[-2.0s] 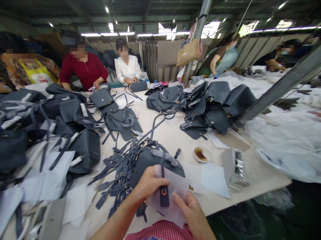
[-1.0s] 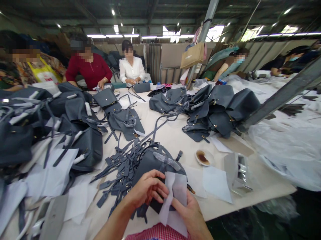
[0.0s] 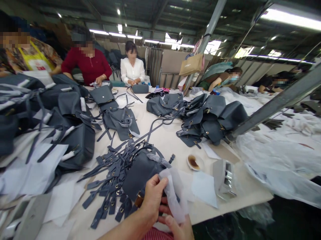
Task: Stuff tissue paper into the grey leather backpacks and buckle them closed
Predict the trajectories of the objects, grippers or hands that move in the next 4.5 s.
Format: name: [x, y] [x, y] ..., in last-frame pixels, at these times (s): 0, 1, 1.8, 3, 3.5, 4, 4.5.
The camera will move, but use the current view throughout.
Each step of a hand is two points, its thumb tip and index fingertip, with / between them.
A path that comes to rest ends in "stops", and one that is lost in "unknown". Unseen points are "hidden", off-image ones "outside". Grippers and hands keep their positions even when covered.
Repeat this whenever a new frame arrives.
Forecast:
white tissue paper sheet: [174, 193] [158, 200] [151, 197] [155, 195] [157, 188] [154, 190] [154, 179]
left hand: [169, 178]/[166, 184] [158, 185]/[157, 187] [150, 181]/[154, 185] [159, 179]/[155, 181] [160, 176]/[155, 177] [159, 173]/[156, 177] [152, 176]/[152, 177]
right hand: [168, 210]/[166, 196] [165, 212]/[161, 195] [154, 182]/[156, 189] [195, 173]/[192, 175] unknown

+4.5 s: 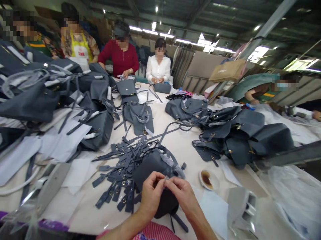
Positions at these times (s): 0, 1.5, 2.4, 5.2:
white tissue paper sheet: [166, 183] [161, 186] [152, 203] hidden
left hand: [164, 179]/[164, 180] [159, 181]/[163, 184] [160, 185]/[152, 181] unknown
right hand: [165, 180]/[166, 188] [162, 183]/[165, 192] [163, 185]/[161, 171] [178, 112]/[180, 111]

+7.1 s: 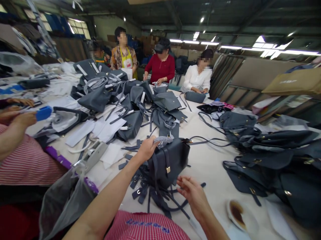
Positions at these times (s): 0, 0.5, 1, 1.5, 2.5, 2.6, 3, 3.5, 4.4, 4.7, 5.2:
grey leather backpack: [170, 163] [172, 168] [174, 167] [174, 173] [173, 173] [173, 173] [173, 176] [174, 180] [179, 176] [174, 172] [178, 167]
left hand: [159, 141]/[157, 146] [164, 140]/[163, 143] [178, 189]/[163, 177] [170, 188]/[163, 182] [161, 184]/[163, 188] [160, 184]/[163, 189] [120, 183]/[124, 182] [169, 159]/[174, 153] [171, 172]/[179, 171] [169, 157]/[176, 158] [173, 140]/[177, 138]
right hand: [183, 176]/[184, 175] [180, 173]/[174, 173] [180, 176]/[175, 170] [178, 183]/[171, 180] [175, 183]/[171, 177] [175, 182]/[171, 176] [177, 185]/[172, 181] [178, 191]/[172, 188] [183, 189]/[180, 181] [185, 174]/[182, 163] [185, 182]/[183, 185]

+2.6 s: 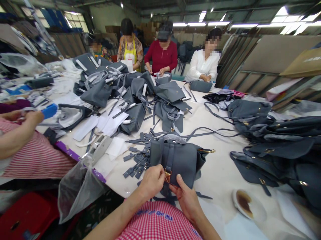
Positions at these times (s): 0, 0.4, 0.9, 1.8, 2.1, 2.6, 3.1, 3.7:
grey leather backpack: [175, 163] [176, 166] [176, 170] [181, 166] [176, 163] [180, 157] [178, 162] [179, 161]
left hand: [162, 175]/[165, 178] [124, 173]/[127, 173] [171, 150]/[175, 143] [172, 163]/[181, 161] [170, 148]/[177, 148] [174, 130]/[178, 128] [179, 181]/[170, 178] [176, 179]/[172, 185]
right hand: [177, 173]/[174, 167] [180, 175]/[174, 171] [180, 180]/[174, 178] [185, 179]/[182, 171] [188, 165]/[185, 153] [188, 173]/[186, 175] [181, 171]/[179, 165] [179, 169]/[180, 167]

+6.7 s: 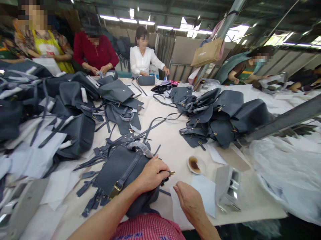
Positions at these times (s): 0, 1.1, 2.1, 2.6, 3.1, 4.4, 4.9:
grey leather backpack: [125, 177] [126, 177] [126, 178] [127, 179] [125, 194] [134, 170] [132, 172]
left hand: [169, 172]/[169, 180] [172, 182]/[171, 184] [167, 176]/[170, 182] [164, 180]/[172, 185] [118, 206]/[130, 191] [108, 164]/[110, 168] [148, 205]/[158, 202]
right hand: [176, 184]/[177, 193] [174, 177]/[169, 184] [173, 187]/[176, 198] [164, 166]/[161, 155] [146, 182]/[139, 179] unknown

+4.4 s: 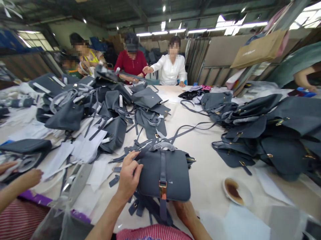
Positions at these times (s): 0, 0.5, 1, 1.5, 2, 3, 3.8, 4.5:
grey leather backpack: [163, 175] [162, 176] [165, 177] [157, 184] [164, 183] stops
grey leather tag strap with gold ring: hidden [196, 212] [191, 189] [170, 170] [166, 168] [168, 180] [167, 183] [166, 183]
left hand: [139, 163]/[140, 167] [179, 217]/[190, 218] [158, 147]/[163, 144] [160, 149]/[163, 145] [161, 173]/[169, 170] [165, 185]/[162, 181] [166, 188]/[161, 182] [165, 189]/[160, 182]

